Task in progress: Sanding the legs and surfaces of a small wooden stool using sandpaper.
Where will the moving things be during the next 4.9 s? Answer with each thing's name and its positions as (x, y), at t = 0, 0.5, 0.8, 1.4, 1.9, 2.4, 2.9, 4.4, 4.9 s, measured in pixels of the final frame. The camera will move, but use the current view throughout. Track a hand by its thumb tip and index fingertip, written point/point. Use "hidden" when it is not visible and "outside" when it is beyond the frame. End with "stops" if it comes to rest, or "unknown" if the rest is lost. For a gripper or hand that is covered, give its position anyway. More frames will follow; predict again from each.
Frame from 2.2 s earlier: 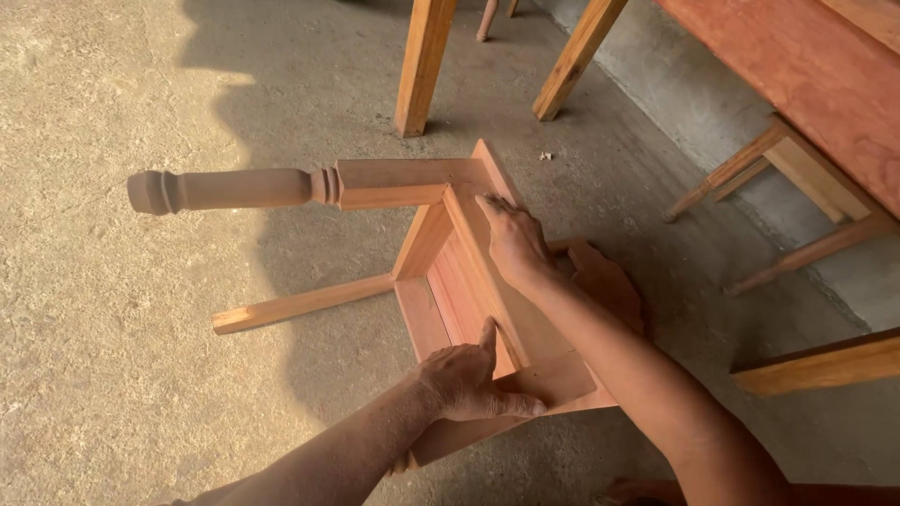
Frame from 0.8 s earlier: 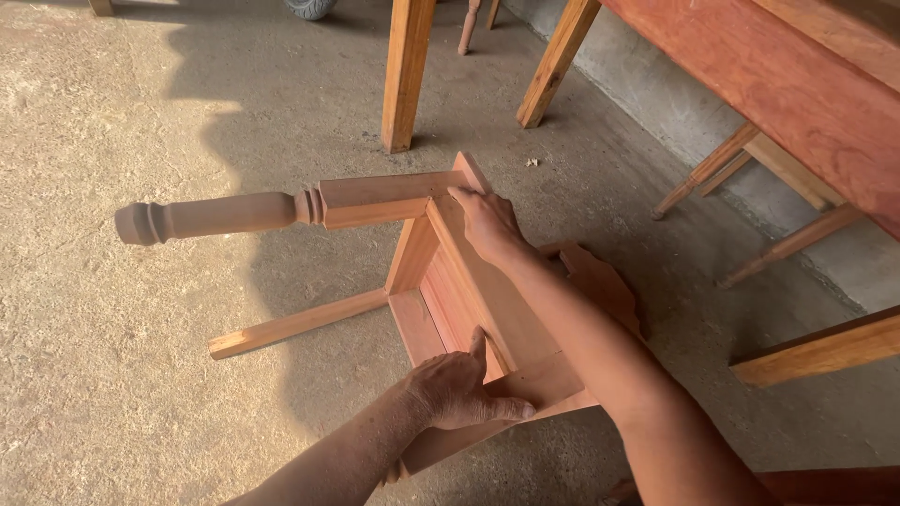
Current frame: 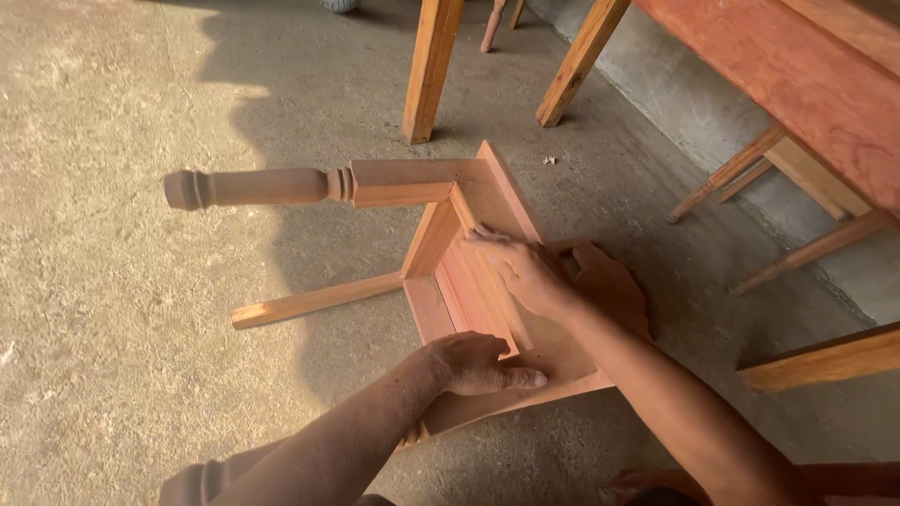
piece of sandpaper: (482, 233) (454, 196) (485, 248) (475, 237) (494, 272) (500, 282) (466, 191) (412, 149) (427, 161)
left hand: (542, 384)/(501, 363) (539, 382)/(508, 377) (543, 377)/(487, 387) (544, 381)/(490, 390) (544, 383)/(484, 394) (543, 384)/(497, 386) stops
right hand: (498, 255)/(469, 236) (475, 214)/(449, 201) (507, 267)/(471, 261) (502, 254)/(461, 252) (512, 292)/(484, 285) (525, 310)/(481, 288) (478, 209)/(458, 192) (416, 172)/(397, 151) (430, 176)/(413, 159)

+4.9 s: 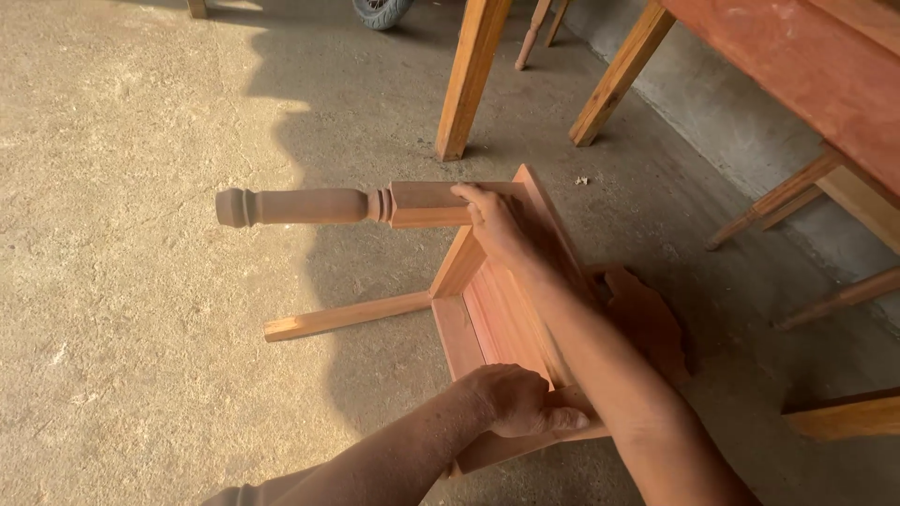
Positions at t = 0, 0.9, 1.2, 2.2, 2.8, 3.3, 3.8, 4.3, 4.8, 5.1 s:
small wooden chair with turned legs: (527, 288) (554, 284) (576, 302) (587, 308) (568, 307) (580, 316) (578, 306) stops
piece of sandpaper: (470, 188) (574, 337) (595, 351) (517, 413) (533, 405) (464, 422) (487, 409) (543, 407) (525, 428) (546, 437)
left hand: (585, 426)/(531, 421) (562, 469)/(532, 410) (572, 487)/(542, 378) outside/(373, 469) outside/(354, 496) outside/(364, 483) stops
right hand: (472, 203)/(456, 186) (583, 363)/(558, 344) (591, 392)/(568, 365) (504, 440)/(484, 428) (525, 425)/(502, 418) (482, 436)/(451, 423) (507, 425)/(476, 411) (547, 446)/(524, 440) (540, 451)/(509, 458) (550, 470)/(529, 471)

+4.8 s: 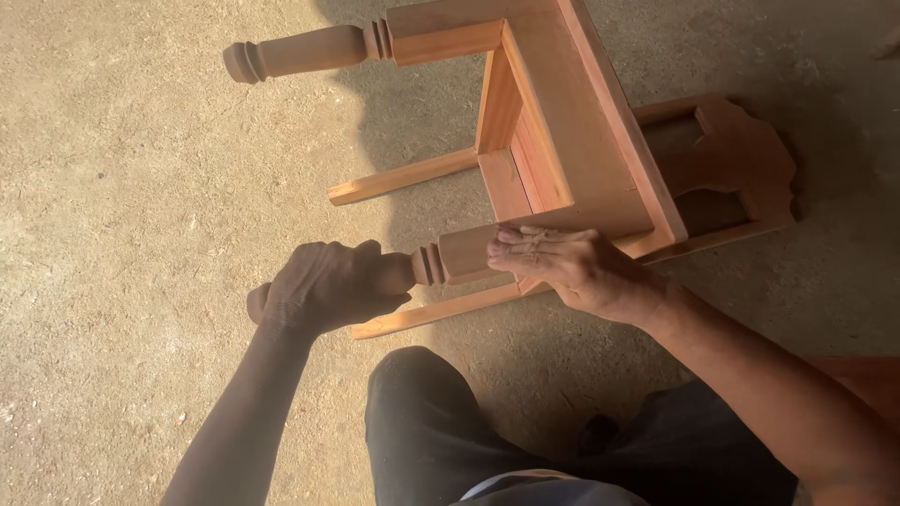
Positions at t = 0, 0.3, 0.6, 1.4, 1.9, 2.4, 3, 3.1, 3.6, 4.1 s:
small wooden chair with turned legs: (570, 112) (572, 112) (573, 110) (577, 114) (579, 104) (573, 110) (583, 112) (588, 116) (563, 110) (566, 108)
piece of sandpaper: (509, 235) (528, 241) (441, 248) (456, 246) (549, 231) (646, 206) (631, 194) (636, 211) (591, 200) (578, 150)
left hand: (404, 301)/(367, 281) (404, 302)/(366, 283) (404, 296)/(370, 276) (408, 295)/(392, 272) (416, 292)/(376, 270) (423, 291)/(379, 281) (425, 300)/(382, 279) (426, 302)/(386, 279) (505, 284)/(485, 204) (514, 290)/(484, 240)
right hand: (526, 257)/(489, 259) (532, 270)/(507, 269) (465, 280)/(427, 277) (459, 277)/(430, 276) (528, 259)/(524, 245) (626, 230)/(628, 213) (635, 220)/(614, 198) (636, 238)/(618, 214) (599, 227)/(574, 203) (591, 182)/(569, 154)

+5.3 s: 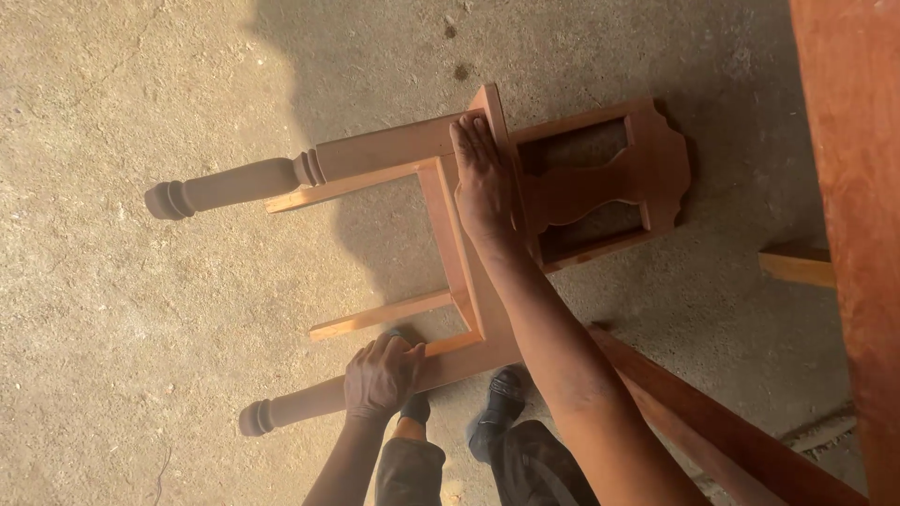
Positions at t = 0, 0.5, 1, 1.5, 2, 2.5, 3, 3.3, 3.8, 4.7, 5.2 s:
small wooden chair with turned legs: (481, 260) (450, 219) (450, 219) (450, 219) (450, 219) (473, 215) (464, 207) (458, 207) (452, 202) (447, 212) (449, 218)
piece of sandpaper: (471, 124) (461, 291) (470, 322) (473, 319) (469, 307) (438, 158) (441, 171) (450, 266) (454, 254) (430, 233) (415, 177)
left hand: (421, 350)/(403, 355) (466, 329)/(474, 302) (455, 328)/(460, 317) (455, 347)/(431, 321) (469, 344)/(466, 304) (450, 173)/(428, 151) (453, 198)/(422, 165) (474, 284)/(433, 254) (471, 266)/(437, 239) (443, 247)/(413, 212) (413, 177)/(407, 154)
right hand: (474, 167)/(459, 130) (483, 301)/(480, 289) (491, 319)/(488, 296) (503, 315)/(507, 297) (501, 286)/(500, 277) (512, 196)/(522, 199) (508, 199)/(514, 199) (512, 198)/(516, 196) (508, 198)/(510, 200) (495, 194)/(501, 196) (496, 202)/(507, 205)

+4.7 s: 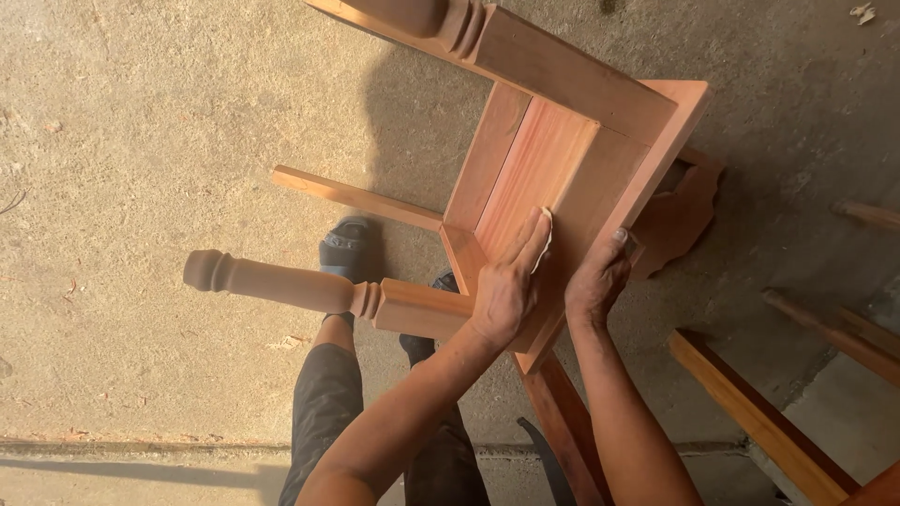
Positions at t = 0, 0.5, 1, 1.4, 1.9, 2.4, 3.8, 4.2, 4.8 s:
piece of sandpaper: (543, 232) (568, 162) (575, 172) (587, 149) (571, 176) (550, 207) (509, 279) (513, 273) (545, 274)
left hand: (540, 250)/(546, 202) (571, 163)/(575, 130) (573, 180)/(578, 142) (582, 172)/(581, 138) (574, 210)/(580, 155) (535, 241)/(550, 191) (512, 301)/(501, 304) (519, 291)/(508, 296) (551, 297)/(541, 269)
right hand: (622, 229)/(606, 221) (617, 237)/(605, 233) (621, 238)/(609, 230) (620, 240)/(597, 241) (612, 237)/(591, 233) (614, 235)/(597, 229) (627, 230)/(608, 217) (624, 233)/(592, 233) (624, 238)/(597, 233)

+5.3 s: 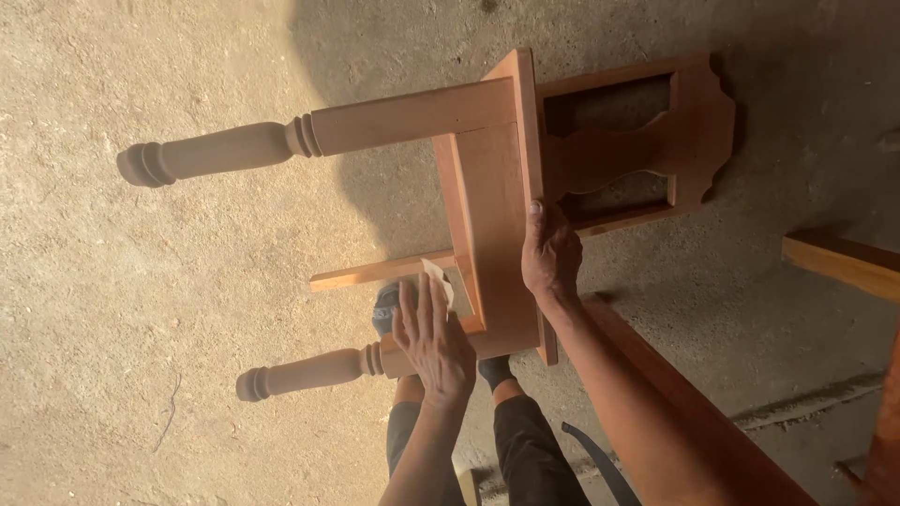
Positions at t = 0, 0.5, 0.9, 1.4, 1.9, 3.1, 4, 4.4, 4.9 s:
piece of sandpaper: (439, 281) (495, 161) (487, 179) (495, 79) (494, 80) (434, 96) (487, 88) (428, 97) (303, 104)
left hand: (455, 305)/(440, 271) (518, 205)/(507, 160) (465, 213)/(496, 183) (455, 106)/(497, 76) (471, 117)/(512, 91) (421, 124)/(452, 102) (469, 122)/(507, 99) (426, 121)/(451, 100) (331, 140)/(348, 109)
right hand: (540, 199)/(532, 203) (536, 200)/(543, 187) (544, 206)/(546, 195) (540, 212)/(534, 224) (539, 220)/(530, 228) (515, 215)/(531, 226) (513, 219)/(525, 234) stops

